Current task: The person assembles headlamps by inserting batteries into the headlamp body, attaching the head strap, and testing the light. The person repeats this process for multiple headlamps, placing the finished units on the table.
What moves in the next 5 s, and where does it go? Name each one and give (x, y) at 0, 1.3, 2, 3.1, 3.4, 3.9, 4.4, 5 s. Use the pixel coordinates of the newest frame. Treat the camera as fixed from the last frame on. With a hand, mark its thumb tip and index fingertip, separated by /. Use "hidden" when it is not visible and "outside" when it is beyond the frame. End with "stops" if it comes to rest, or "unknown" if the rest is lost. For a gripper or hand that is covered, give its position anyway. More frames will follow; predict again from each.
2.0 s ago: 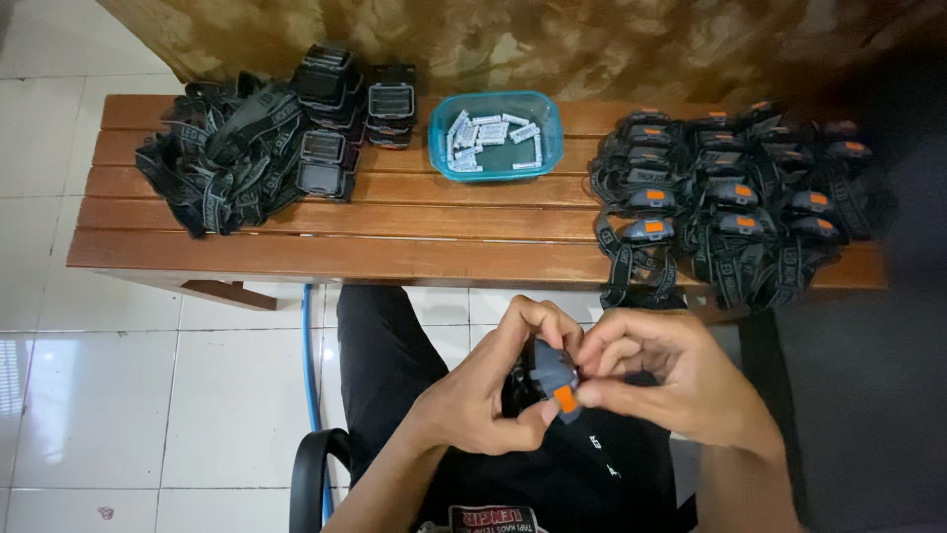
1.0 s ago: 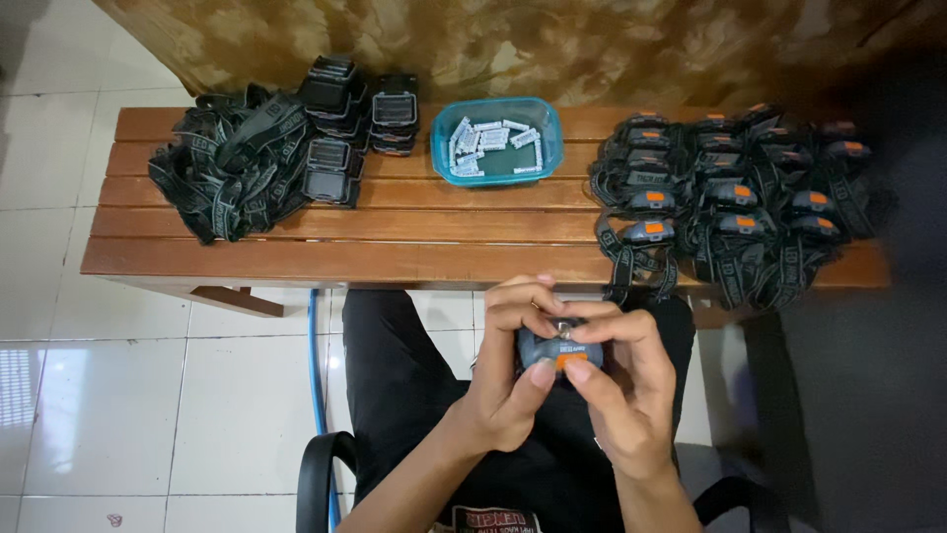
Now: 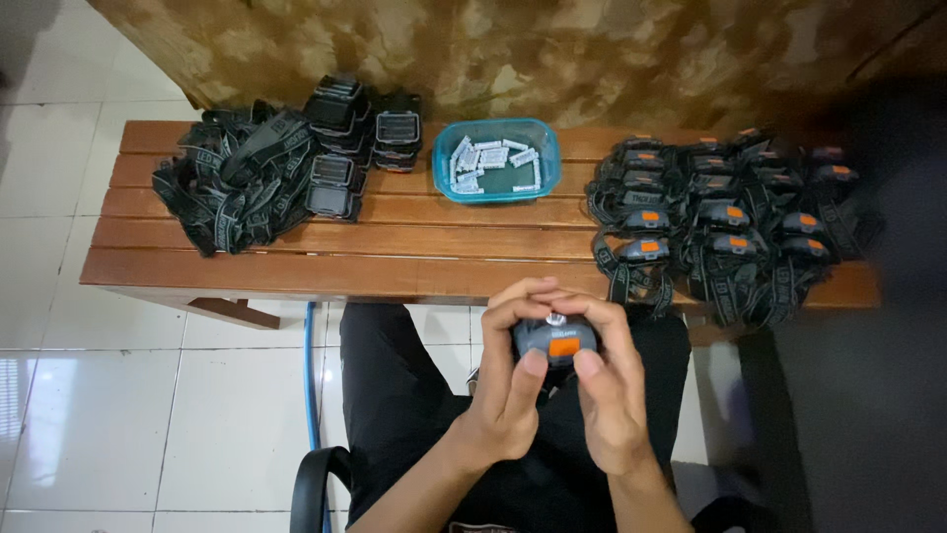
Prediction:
gray headlamp with orange button and strap: (555, 341) (527, 299) (532, 298) (533, 299) (579, 293) (675, 276) (848, 287) (893, 185)
left hand: (530, 357)/(545, 313) (500, 307)/(508, 279) (507, 306)/(516, 289) (513, 312)/(513, 291) (571, 308)/(554, 282) (656, 290)/(646, 277) (751, 371)/(771, 327) (526, 214)/(533, 219)
right hand: (588, 359)/(563, 310) (531, 307)/(527, 280) (534, 302)/(530, 283) (537, 306)/(552, 272) (588, 329)/(610, 275) (681, 296)/(703, 254) (889, 304)/(845, 276) (869, 183)/(916, 187)

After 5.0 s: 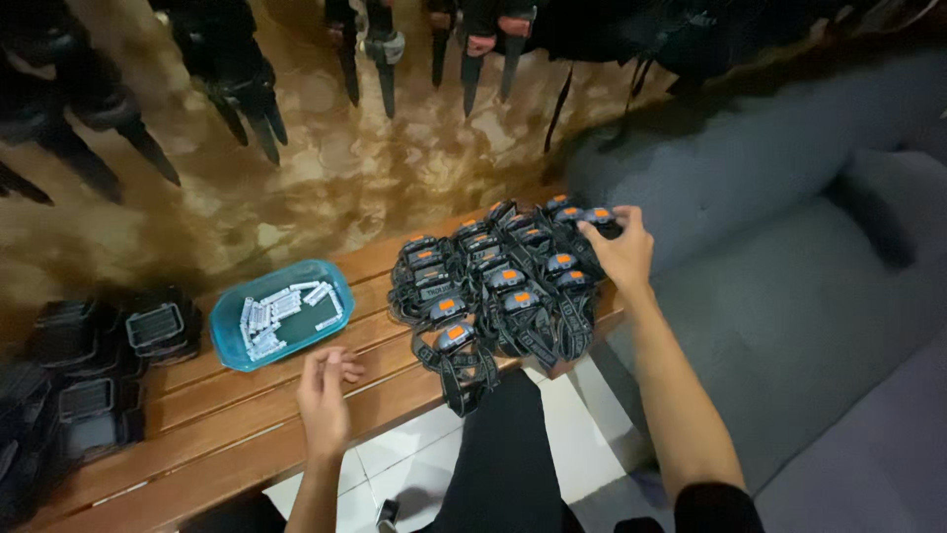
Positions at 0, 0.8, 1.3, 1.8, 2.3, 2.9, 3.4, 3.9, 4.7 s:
gray headlamp with orange button and strap: (598, 218) (585, 225) (577, 226) stops
open black headlamp body: (157, 321) (157, 321) (157, 321) (157, 321) (157, 321) (150, 322) (297, 402) (317, 389) (324, 383)
left hand: (332, 354)/(344, 353) (341, 355)/(352, 354) (337, 350)/(346, 348) (276, 388)/(284, 386) (85, 436)/(32, 452) (185, 329)/(118, 336) (315, 437)/(274, 402) (321, 422)/(300, 377) (321, 418)/(288, 370)
right hand: (582, 223)/(613, 214) (589, 228)/(604, 215) (455, 285)/(449, 290) (348, 370)/(346, 371) (352, 368)/(350, 370) (354, 368)/(351, 369) (343, 362)/(343, 362) (335, 390)/(332, 362) (335, 382)/(344, 353)

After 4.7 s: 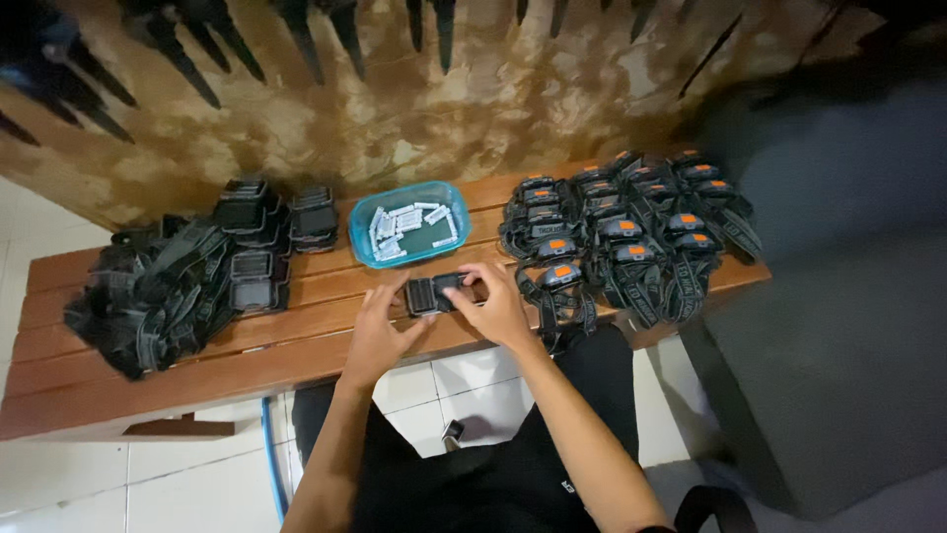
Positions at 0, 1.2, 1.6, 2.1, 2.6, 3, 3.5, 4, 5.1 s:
white AAA battery: hidden hidden (467, 279) (487, 277) (482, 271) (469, 281) (466, 285) (434, 289) (430, 294)
right hand: (447, 294)/(458, 270) (417, 221)/(416, 220) (469, 276)/(466, 271) (494, 264)/(478, 264) (476, 283)/(476, 256) (476, 277)/(465, 271) (461, 280)/(476, 270) (430, 295)/(434, 283) (430, 286)/(426, 280)

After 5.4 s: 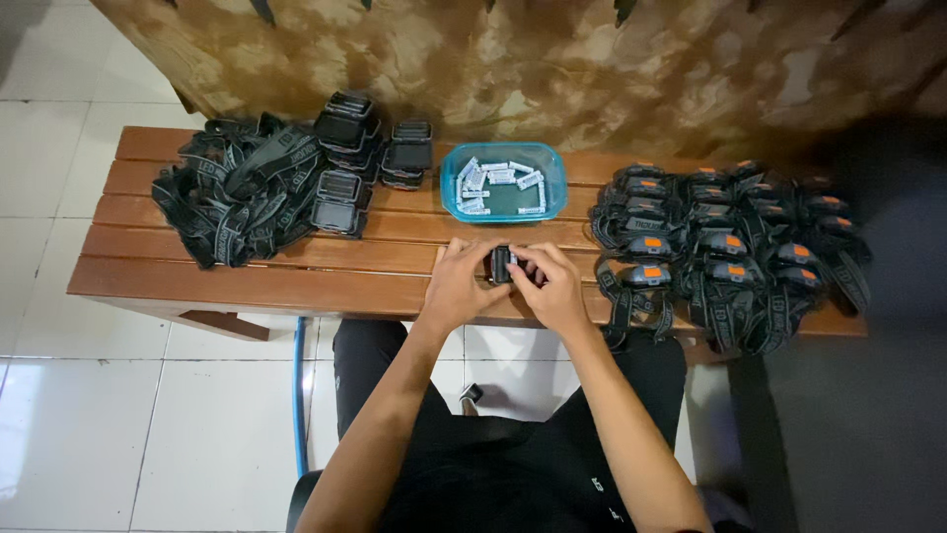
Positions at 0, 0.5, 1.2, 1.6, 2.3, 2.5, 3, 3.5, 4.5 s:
white AAA battery: hidden hidden hidden hidden hidden hidden hidden (543, 200) (553, 255)
right hand: (512, 266)/(511, 251) (519, 267)/(511, 249) (533, 187)/(531, 181) (518, 180)/(514, 178) (526, 208)/(522, 202) (528, 210)/(525, 203) (527, 202)/(521, 189) (546, 191)/(552, 175) (567, 264)/(554, 245)

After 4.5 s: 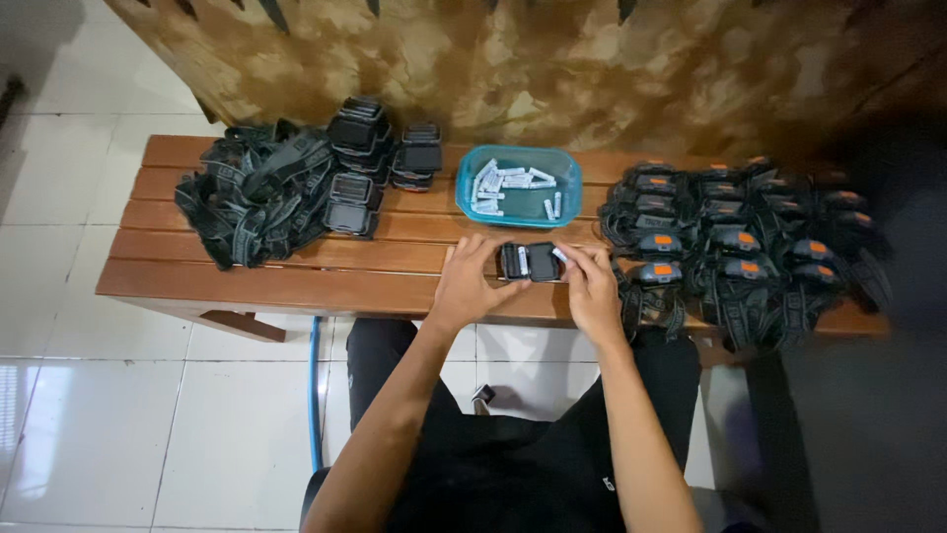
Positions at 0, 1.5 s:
white AAA battery: (559, 255) (539, 271)
right hand: (573, 264)/(560, 245) (532, 272)/(536, 265)

